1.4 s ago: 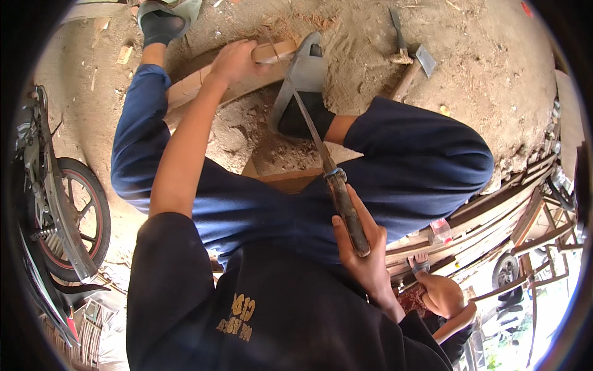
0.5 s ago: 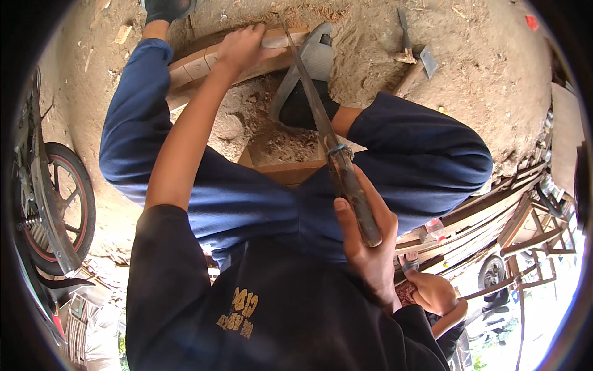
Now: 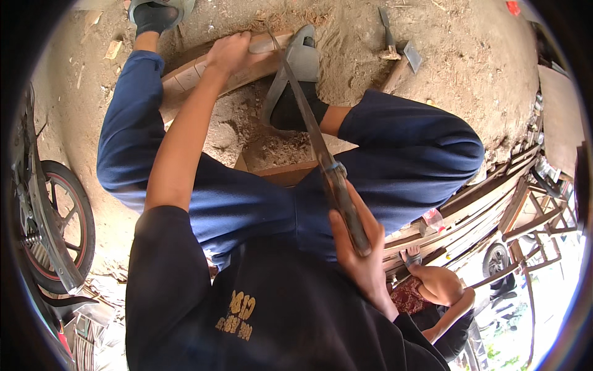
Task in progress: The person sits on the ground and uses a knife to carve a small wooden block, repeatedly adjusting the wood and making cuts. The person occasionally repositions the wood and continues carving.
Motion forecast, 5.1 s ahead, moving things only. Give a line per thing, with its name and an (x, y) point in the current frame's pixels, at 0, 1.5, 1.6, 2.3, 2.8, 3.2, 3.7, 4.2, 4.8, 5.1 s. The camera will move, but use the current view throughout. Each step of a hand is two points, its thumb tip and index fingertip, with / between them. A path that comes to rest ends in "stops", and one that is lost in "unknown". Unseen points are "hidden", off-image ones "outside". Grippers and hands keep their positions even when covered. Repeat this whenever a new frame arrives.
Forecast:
long knife-like saw with wooden handle: (322, 153) (325, 152) (312, 130) (318, 156) (323, 153) (326, 154) (313, 127) (324, 152) (327, 145) (328, 149)
right hand: (334, 211)/(350, 176) (335, 208)/(347, 174) (325, 192)/(338, 161) (322, 208)/(337, 173) (326, 205)/(338, 172) (336, 204)/(345, 173) (327, 193)/(335, 162) (336, 205)/(345, 173) stops

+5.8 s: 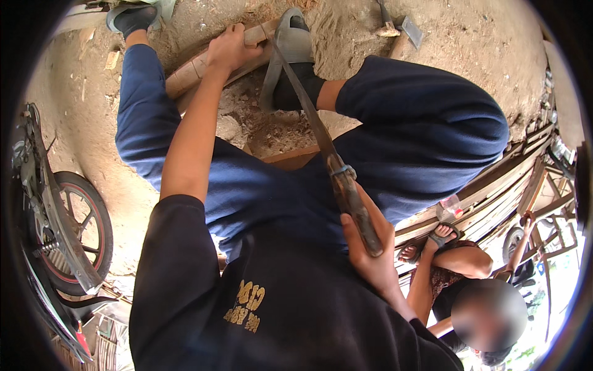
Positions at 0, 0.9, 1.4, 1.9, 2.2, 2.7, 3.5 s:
long knife-like saw with wooden handle: (327, 148) (326, 131) (314, 108) (332, 124) (332, 122) (339, 136) (327, 136)
left hand: (259, 47)/(241, 32) (259, 41)/(241, 29) (245, 26)/(240, 38) (238, 23)/(235, 33) (249, 35)/(237, 23) (212, 78)/(209, 48) (253, 26)/(241, 34)
right hand: (340, 206)/(350, 170) (342, 188)/(350, 153) (335, 167)/(344, 134) (357, 184)/(366, 148) (355, 184)/(363, 150) (368, 201)/(371, 170) (348, 205)/(355, 170)

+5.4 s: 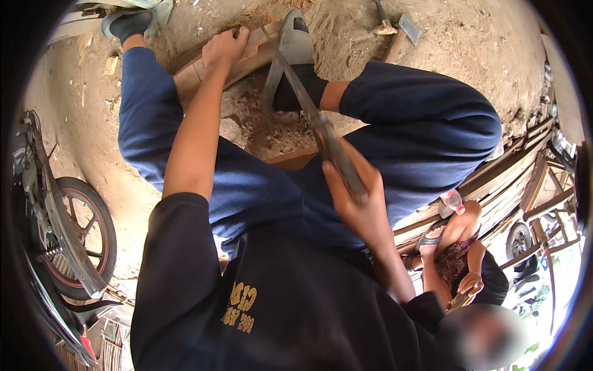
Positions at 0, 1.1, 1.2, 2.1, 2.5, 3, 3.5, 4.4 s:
long knife-like saw with wooden handle: (311, 111) (324, 138) (325, 138) (323, 132) (330, 143) (309, 101) (328, 137) (333, 141)
right hand: (332, 179)/(339, 149) (337, 200)/(349, 164) (330, 196)/(344, 158) (335, 191)/(344, 160) (350, 209)/(358, 176) (326, 164)/(332, 133) (346, 194)/(354, 161) (348, 210)/(361, 175)

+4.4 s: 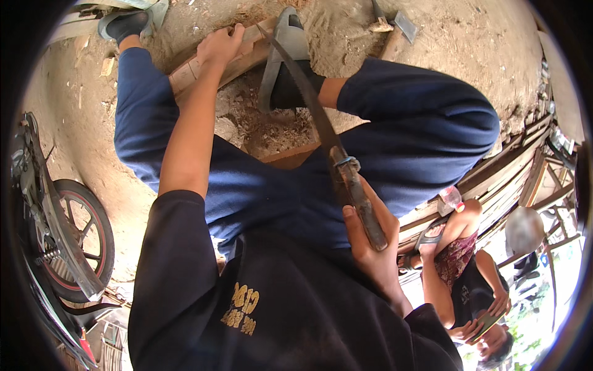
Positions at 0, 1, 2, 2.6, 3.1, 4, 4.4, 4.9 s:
long knife-like saw with wooden handle: (330, 142) (314, 90) (295, 86) (293, 86) (305, 114) (299, 126) (293, 119) (306, 143)
small notched wooden block: (221, 55) (209, 50) (216, 60) (220, 59) stops
left hand: (240, 27)/(226, 32) (242, 20)/(226, 16) (258, 56)/(238, 33) (261, 59)/(244, 31) (260, 54)/(243, 31) (258, 52)/(243, 28) stops
right hand: (346, 213)/(359, 177) (343, 145)/(351, 113) (317, 139)/(329, 110) (309, 134)/(320, 110) (327, 172)/(338, 140) (311, 190)/(326, 149) (308, 184)/(319, 148) (315, 204)/(329, 167)

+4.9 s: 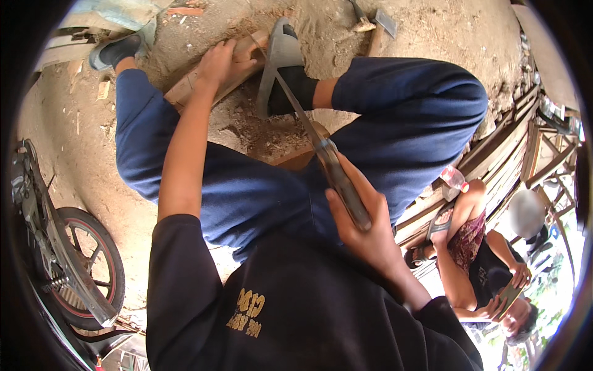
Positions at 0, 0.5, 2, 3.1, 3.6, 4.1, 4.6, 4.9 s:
long knife-like saw with wooden handle: (313, 136) (310, 126) (314, 130) (324, 124) (306, 99) (323, 114) (305, 107) (312, 109)
left hand: (252, 62)/(236, 39) (252, 65)/(234, 40) (257, 60)/(233, 41) (251, 60)/(226, 47) (258, 58)/(232, 43) (256, 53)/(228, 41) (260, 62)/(234, 45) (233, 36)/(223, 44)
right hand: (329, 194)/(338, 156) (325, 183)/(332, 145) (337, 180)/(344, 144) (344, 189)/(348, 151) (336, 153)/(336, 119) (358, 170)/(360, 135) (333, 160)/(337, 128) (344, 163)/(347, 133)

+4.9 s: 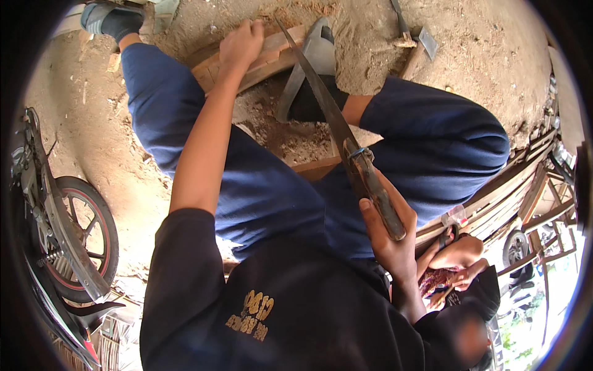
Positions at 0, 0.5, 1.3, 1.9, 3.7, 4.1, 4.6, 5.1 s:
long knife-like saw with wooden handle: (344, 137) (345, 144) (350, 144) (346, 137) (354, 122) (340, 119) (331, 131) (347, 173)
left hand: (265, 23)/(252, 28) (261, 31)/(252, 32) (272, 70)/(253, 39) (273, 63)/(257, 34) (274, 60)/(257, 40) (279, 56)/(254, 39) stops
right hand: (364, 202)/(373, 169) (361, 209)/(372, 177) (366, 202)/(378, 168) (361, 193)/(373, 160) (366, 183)/(376, 150) (355, 176)/(367, 140) (346, 188)/(358, 152) (350, 219)/(366, 185)

